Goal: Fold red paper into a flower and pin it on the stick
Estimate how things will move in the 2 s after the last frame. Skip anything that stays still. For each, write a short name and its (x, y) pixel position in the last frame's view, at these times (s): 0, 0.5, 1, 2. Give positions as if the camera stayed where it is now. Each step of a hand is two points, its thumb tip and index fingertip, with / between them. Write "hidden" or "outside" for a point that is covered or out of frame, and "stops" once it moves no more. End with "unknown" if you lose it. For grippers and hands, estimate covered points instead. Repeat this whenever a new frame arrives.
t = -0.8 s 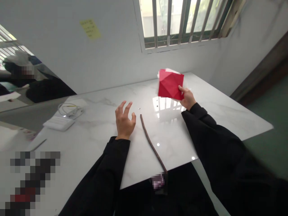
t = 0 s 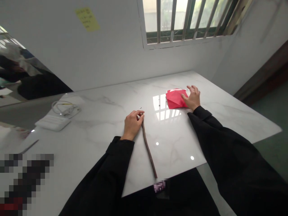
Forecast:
creased red paper sheet: (177, 99) (173, 99) (178, 87) (148, 107)
brown wooden stick: (148, 149) (142, 146) (143, 152) (143, 152)
left hand: (144, 115)/(145, 113) (142, 114)/(145, 113) (146, 119)/(149, 117) (128, 106)/(138, 106)
right hand: (181, 95)/(186, 87) (173, 102)/(172, 97) (183, 86)/(183, 91) (151, 100)/(150, 105)

